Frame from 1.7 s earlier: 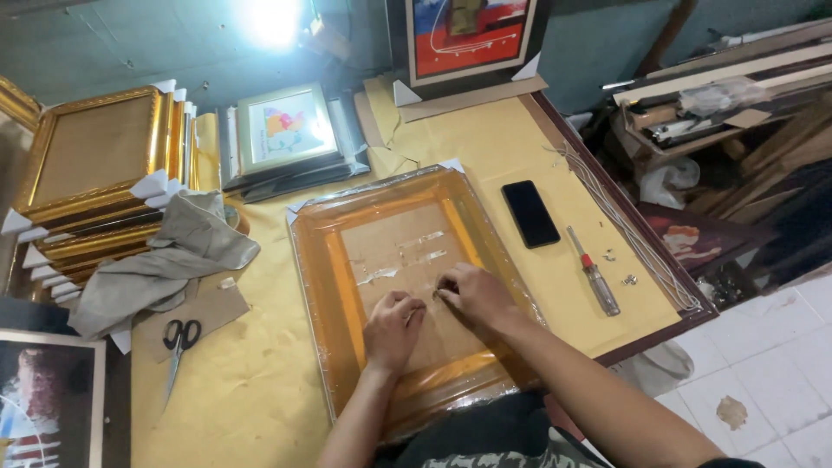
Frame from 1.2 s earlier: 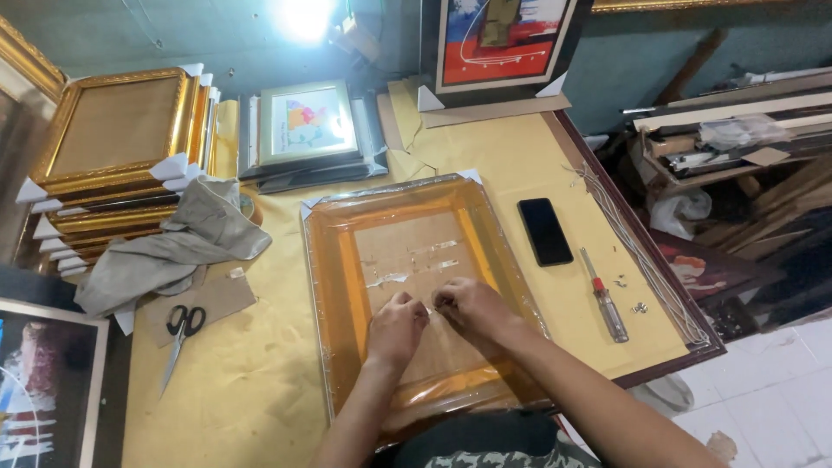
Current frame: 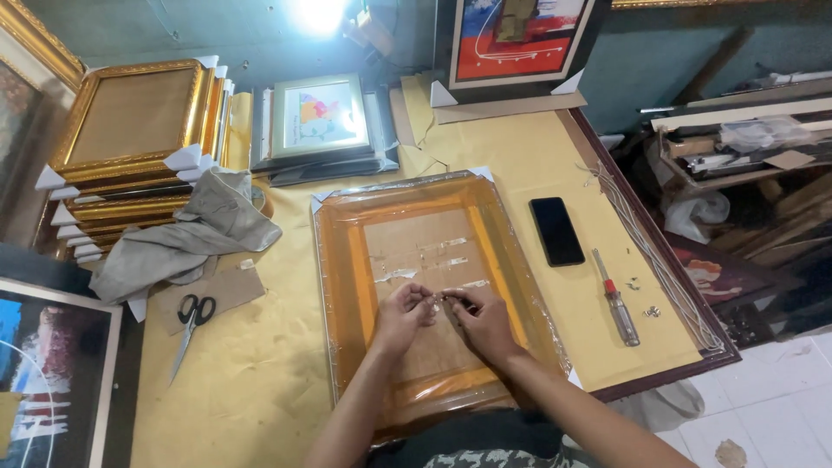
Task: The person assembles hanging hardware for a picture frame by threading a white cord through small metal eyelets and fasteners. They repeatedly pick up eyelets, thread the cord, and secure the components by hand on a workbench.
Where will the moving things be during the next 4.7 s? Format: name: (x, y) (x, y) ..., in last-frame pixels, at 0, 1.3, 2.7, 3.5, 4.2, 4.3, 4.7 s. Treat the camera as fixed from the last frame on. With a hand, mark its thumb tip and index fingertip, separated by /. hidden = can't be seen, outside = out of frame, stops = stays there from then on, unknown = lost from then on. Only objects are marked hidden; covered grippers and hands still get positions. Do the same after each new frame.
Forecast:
right hand: (449, 300)/(444, 290) (440, 315)/(437, 297) (442, 310)/(450, 293) (446, 307)/(450, 279) (447, 298)/(465, 287) (446, 300)/(465, 290) (457, 282)/(464, 274)

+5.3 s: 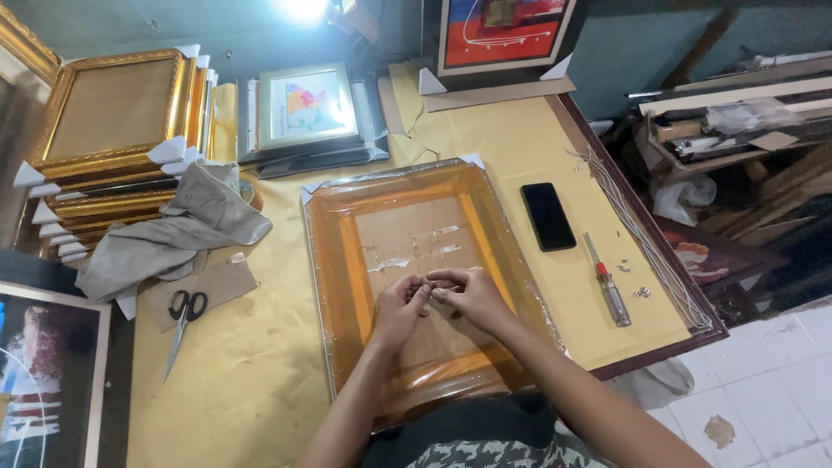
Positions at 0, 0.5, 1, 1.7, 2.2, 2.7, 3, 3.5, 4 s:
small metal hanger eyelet: (430, 286) (500, 320) (500, 320) (500, 320) (500, 320) (495, 317) (488, 318) (439, 288) (440, 289)
left hand: (426, 286)/(430, 285) (441, 303)/(442, 297) (491, 294)/(481, 294) (494, 291)/(482, 295) (468, 315)/(485, 305) (465, 328)/(478, 324) (445, 314)/(461, 301) (434, 296)/(437, 286) (441, 296)/(438, 285)
right hand: (431, 293)/(426, 274) (519, 299)/(518, 287) (680, 300)/(675, 297) (692, 283)/(687, 264) (574, 299)/(564, 294) (504, 326)/(504, 318) (493, 326)/(492, 319) (442, 292)/(441, 284) (442, 289)/(441, 289)

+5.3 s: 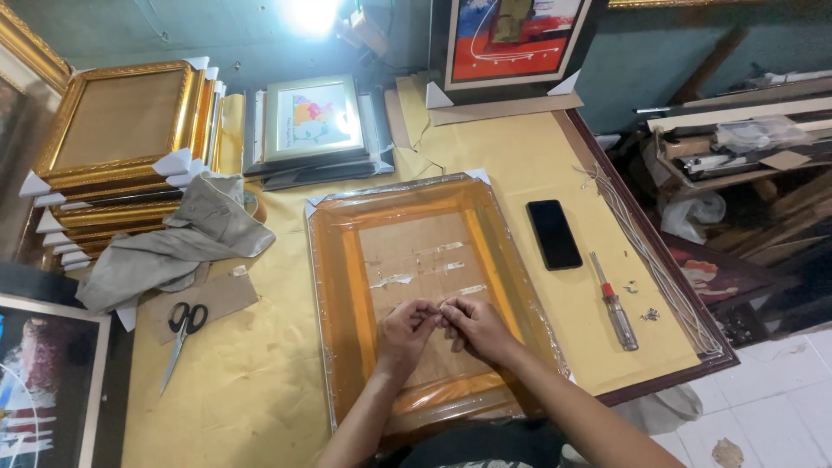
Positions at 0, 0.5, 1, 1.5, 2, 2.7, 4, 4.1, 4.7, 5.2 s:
right hand: (443, 306)/(439, 318) (447, 304)/(442, 321) (444, 308)/(445, 324) (444, 307)/(442, 317) (442, 310)/(439, 319) (445, 303)/(443, 302) (435, 317)/(434, 311) stops

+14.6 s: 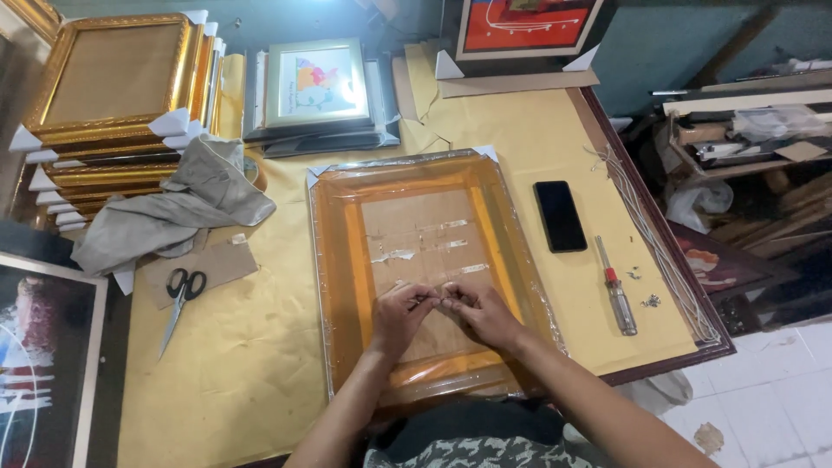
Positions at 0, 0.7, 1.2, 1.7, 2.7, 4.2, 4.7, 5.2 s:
small metal hanger eyelet: (439, 300) (450, 288) (450, 288) (450, 288) (450, 288) (409, 281) (422, 288) (422, 288)
left hand: (439, 300)/(435, 296) (449, 300)/(447, 300) (449, 297)/(446, 299) (451, 296)/(447, 298) (422, 288)/(422, 290) (395, 285)/(392, 276) (409, 287)/(402, 275) (413, 288)/(406, 276)
right hand: (438, 300)/(437, 299) (500, 264)/(502, 260) (701, 298)/(695, 294) (675, 302)/(665, 297) (604, 291)/(605, 281) (418, 286)/(415, 281) (425, 297)/(445, 287) (427, 288)/(448, 279)

